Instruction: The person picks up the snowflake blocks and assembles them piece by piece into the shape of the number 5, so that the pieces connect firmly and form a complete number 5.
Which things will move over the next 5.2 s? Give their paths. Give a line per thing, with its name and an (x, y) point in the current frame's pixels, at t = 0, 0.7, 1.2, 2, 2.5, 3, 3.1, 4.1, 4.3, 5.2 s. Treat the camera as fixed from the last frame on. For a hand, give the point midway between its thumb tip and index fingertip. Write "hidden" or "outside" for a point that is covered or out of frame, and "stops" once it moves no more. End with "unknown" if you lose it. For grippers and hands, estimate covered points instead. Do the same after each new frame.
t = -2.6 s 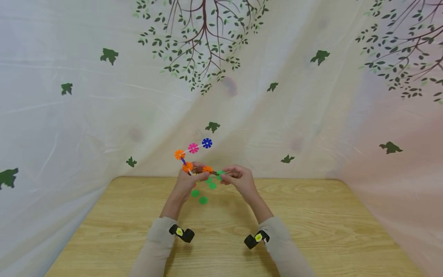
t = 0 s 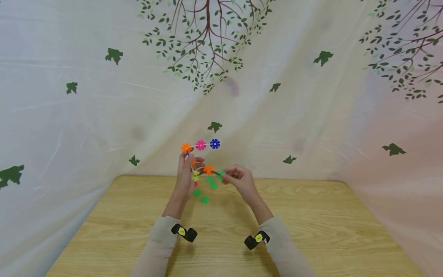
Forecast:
multicolored snowflake block assembly: (195, 170) (200, 172) (206, 180) (209, 202) (205, 210) (205, 211) stops
left hand: (194, 152) (193, 153) (194, 163) (190, 194) (184, 205) (183, 209) (183, 210) (180, 175) (185, 171) (217, 187)
right hand: (224, 174) (229, 170) (233, 169) (230, 179) (223, 186) stops

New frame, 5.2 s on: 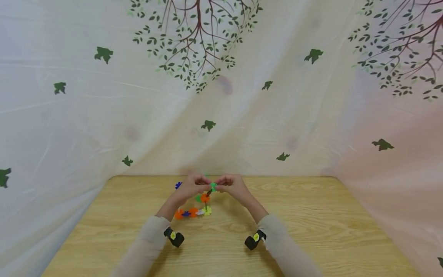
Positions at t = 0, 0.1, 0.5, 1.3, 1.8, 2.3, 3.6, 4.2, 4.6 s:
multicolored snowflake block assembly: (201, 212) (200, 212) (196, 211) (188, 211) (187, 211) (187, 212) (191, 211) stops
green snowflake block: (199, 199) (199, 199) (199, 199) (199, 199) (199, 199) (200, 198) (215, 196) (215, 186) (213, 183)
left hand: (211, 185) (211, 186) (208, 186) (201, 186) (200, 185) (200, 186) (203, 183) stops
right hand: (215, 185) (215, 185) (215, 186) (206, 197) (202, 198) (201, 198) (217, 194) (217, 186) (217, 183)

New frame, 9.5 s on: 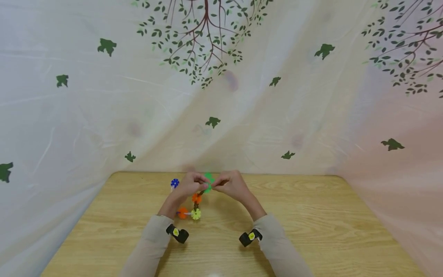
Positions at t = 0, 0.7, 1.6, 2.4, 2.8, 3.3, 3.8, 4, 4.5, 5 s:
multicolored snowflake block assembly: (190, 214) (195, 213) (201, 213) stops
right hand: (213, 187) (215, 184) (219, 182) (222, 176) (227, 175) (233, 176) (233, 179) (232, 179) (232, 181) (232, 186)

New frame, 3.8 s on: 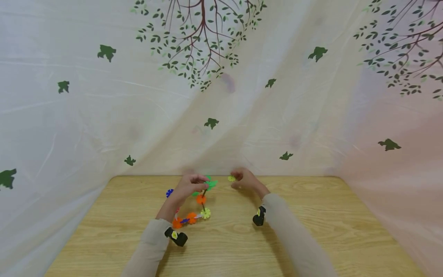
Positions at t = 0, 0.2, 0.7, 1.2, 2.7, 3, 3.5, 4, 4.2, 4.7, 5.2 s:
yellow snowflake block: (232, 178) (232, 179) (231, 182) (231, 187) (222, 181) (221, 181) (220, 180) (220, 182) (219, 181) (218, 184) (217, 179)
right hand: (232, 180) (231, 180) (232, 183) (231, 188) (223, 179) (222, 179) (222, 178) (221, 180) (220, 180) (221, 182) (220, 177)

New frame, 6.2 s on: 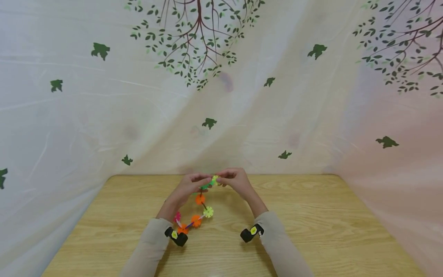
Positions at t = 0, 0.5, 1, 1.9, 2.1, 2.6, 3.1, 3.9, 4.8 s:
yellow snowflake block: (215, 180) (213, 182) (210, 180) (207, 176) stops
green snowflake block: hidden hidden (210, 183) (210, 183) (210, 183) (210, 183) (210, 183) (212, 187) (217, 191)
left hand: (212, 179) (213, 180) (210, 178) (206, 177) stops
right hand: (217, 177) (213, 178) (214, 177) (215, 182) (215, 184) (213, 185) (211, 183) (212, 186) (217, 191)

